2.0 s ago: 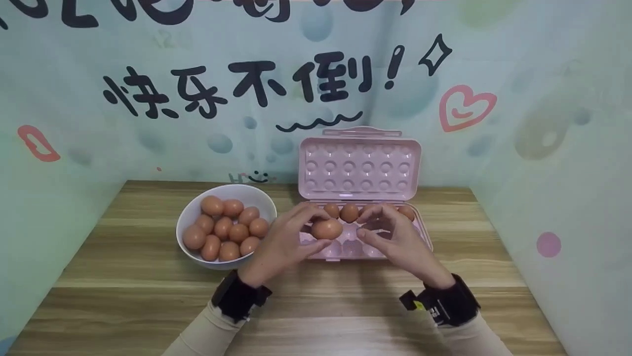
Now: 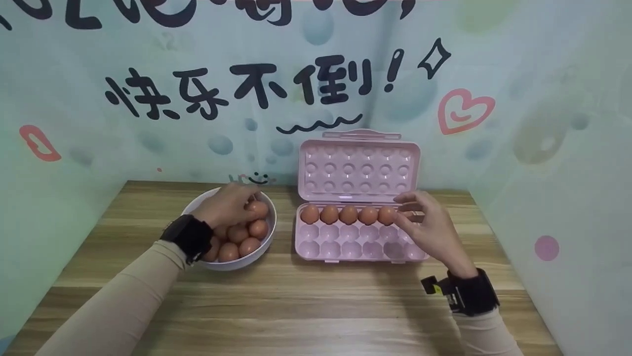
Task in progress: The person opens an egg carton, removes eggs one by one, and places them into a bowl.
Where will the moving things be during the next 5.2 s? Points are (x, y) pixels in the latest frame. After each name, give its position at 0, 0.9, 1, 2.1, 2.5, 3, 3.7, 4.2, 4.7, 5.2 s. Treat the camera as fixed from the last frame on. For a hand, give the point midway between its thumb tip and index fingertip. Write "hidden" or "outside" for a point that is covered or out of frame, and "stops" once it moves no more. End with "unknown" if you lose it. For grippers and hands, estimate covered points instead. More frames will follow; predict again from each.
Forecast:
brown egg: (310, 215) (310, 215) (310, 215) (310, 215) (310, 215) (306, 215) (307, 214) (330, 217) (334, 236) (326, 249)
right hand: (391, 202) (397, 202) (397, 201) (341, 198) (314, 202) (305, 215) (304, 211) (325, 210) (332, 229) (325, 240)

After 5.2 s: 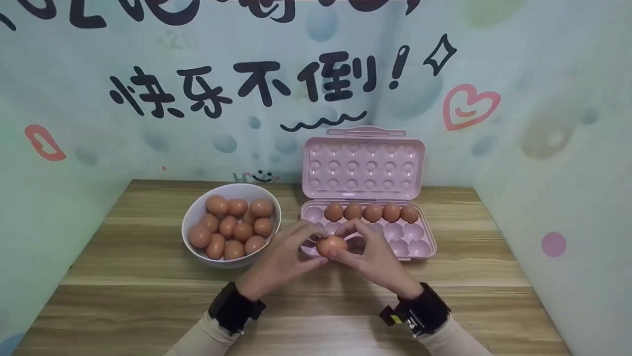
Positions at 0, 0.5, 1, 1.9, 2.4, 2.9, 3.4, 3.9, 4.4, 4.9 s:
brown egg: (332, 246) (307, 231) (238, 226) (226, 235) (229, 234) stops
left hand: (326, 240) (304, 225) (238, 217) (224, 225) (268, 213) (300, 212) (315, 216) (316, 217) (313, 213) (324, 218)
right hand: (331, 238) (338, 228) (375, 201) (382, 198) (382, 197) (356, 192) (333, 199) (331, 209) (332, 197) (341, 210)

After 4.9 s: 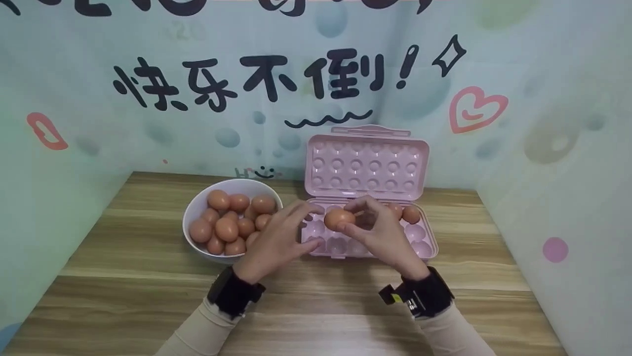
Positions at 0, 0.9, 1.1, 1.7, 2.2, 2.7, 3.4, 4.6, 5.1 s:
brown egg: (340, 220) (321, 228) (300, 212) (241, 200) (239, 206) (239, 207) hidden (237, 208) (237, 208)
left hand: (321, 219) (320, 220) (301, 206) (244, 194) (242, 202) (242, 199) (280, 198) (318, 228) (319, 229)
right hand: (340, 212) (337, 216) (352, 208) (369, 196) (370, 196) (372, 196) (372, 189) (349, 211) (351, 214)

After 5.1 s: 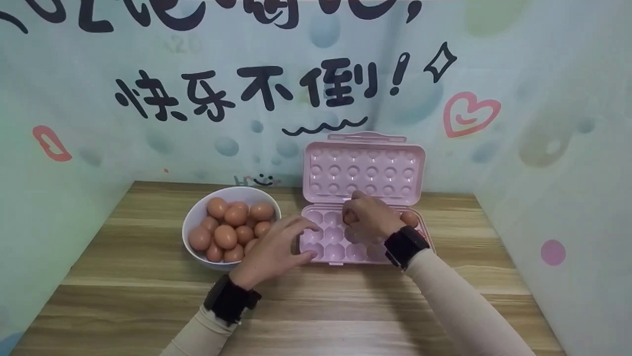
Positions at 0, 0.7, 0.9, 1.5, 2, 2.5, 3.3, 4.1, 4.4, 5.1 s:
brown egg: (351, 216) (347, 223) (344, 231) (333, 242) (296, 223) (255, 227) (249, 232) stops
left hand: (316, 235) (320, 225) (324, 230) (331, 236) (297, 218) (258, 218) (255, 222) (310, 221) (325, 223) (330, 229)
right hand: (349, 219) (344, 215) (342, 222) (332, 232) (349, 218) (367, 207) (376, 202) (374, 203) (366, 205) (368, 218)

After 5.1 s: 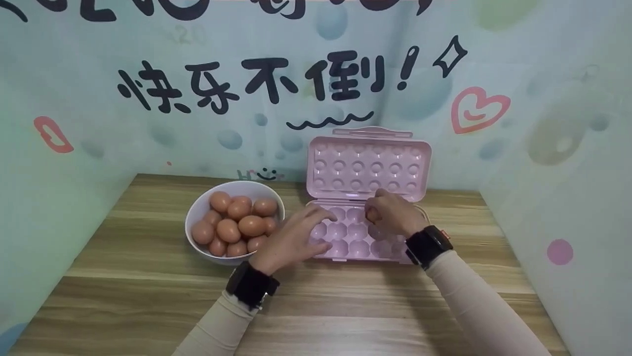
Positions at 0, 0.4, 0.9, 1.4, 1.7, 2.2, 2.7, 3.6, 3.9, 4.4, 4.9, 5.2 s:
brown egg: (374, 213) (375, 209) (366, 213) (354, 226) (350, 230) (329, 217) (272, 185) (253, 195) stops
left hand: (332, 225) (332, 223) (335, 218) (342, 222) (347, 225) (330, 211) (275, 181) (252, 188) (253, 188) (272, 181) (314, 205) (327, 219)
right hand: (371, 215) (370, 206) (361, 207) (353, 218) (350, 221) (360, 214) (389, 198) (391, 196) (393, 195) (399, 192) (393, 201) (389, 204)

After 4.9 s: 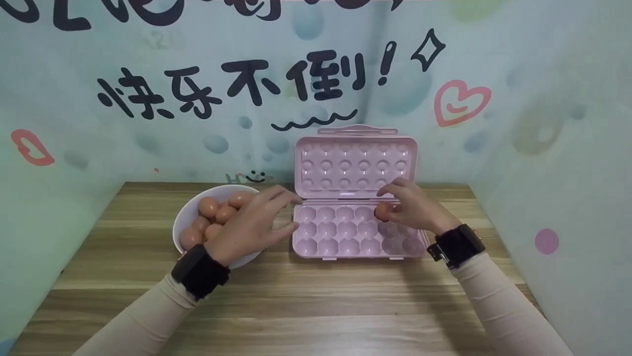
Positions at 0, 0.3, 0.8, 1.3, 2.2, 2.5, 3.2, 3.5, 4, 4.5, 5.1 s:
brown egg: (383, 212) (383, 210) (381, 210) (381, 208) (354, 221) (348, 227) (318, 222) (274, 216) (229, 240) (226, 246) (225, 250)
left hand: (298, 206) (313, 219) (322, 232) (321, 232) (333, 223) (340, 225) (322, 217) (279, 210) (234, 231) (232, 238) (230, 240)
right hand: (381, 198) (377, 202) (379, 208) (376, 206) (352, 214) (347, 219) (347, 220) (358, 211) (367, 205) (369, 206) (373, 203)

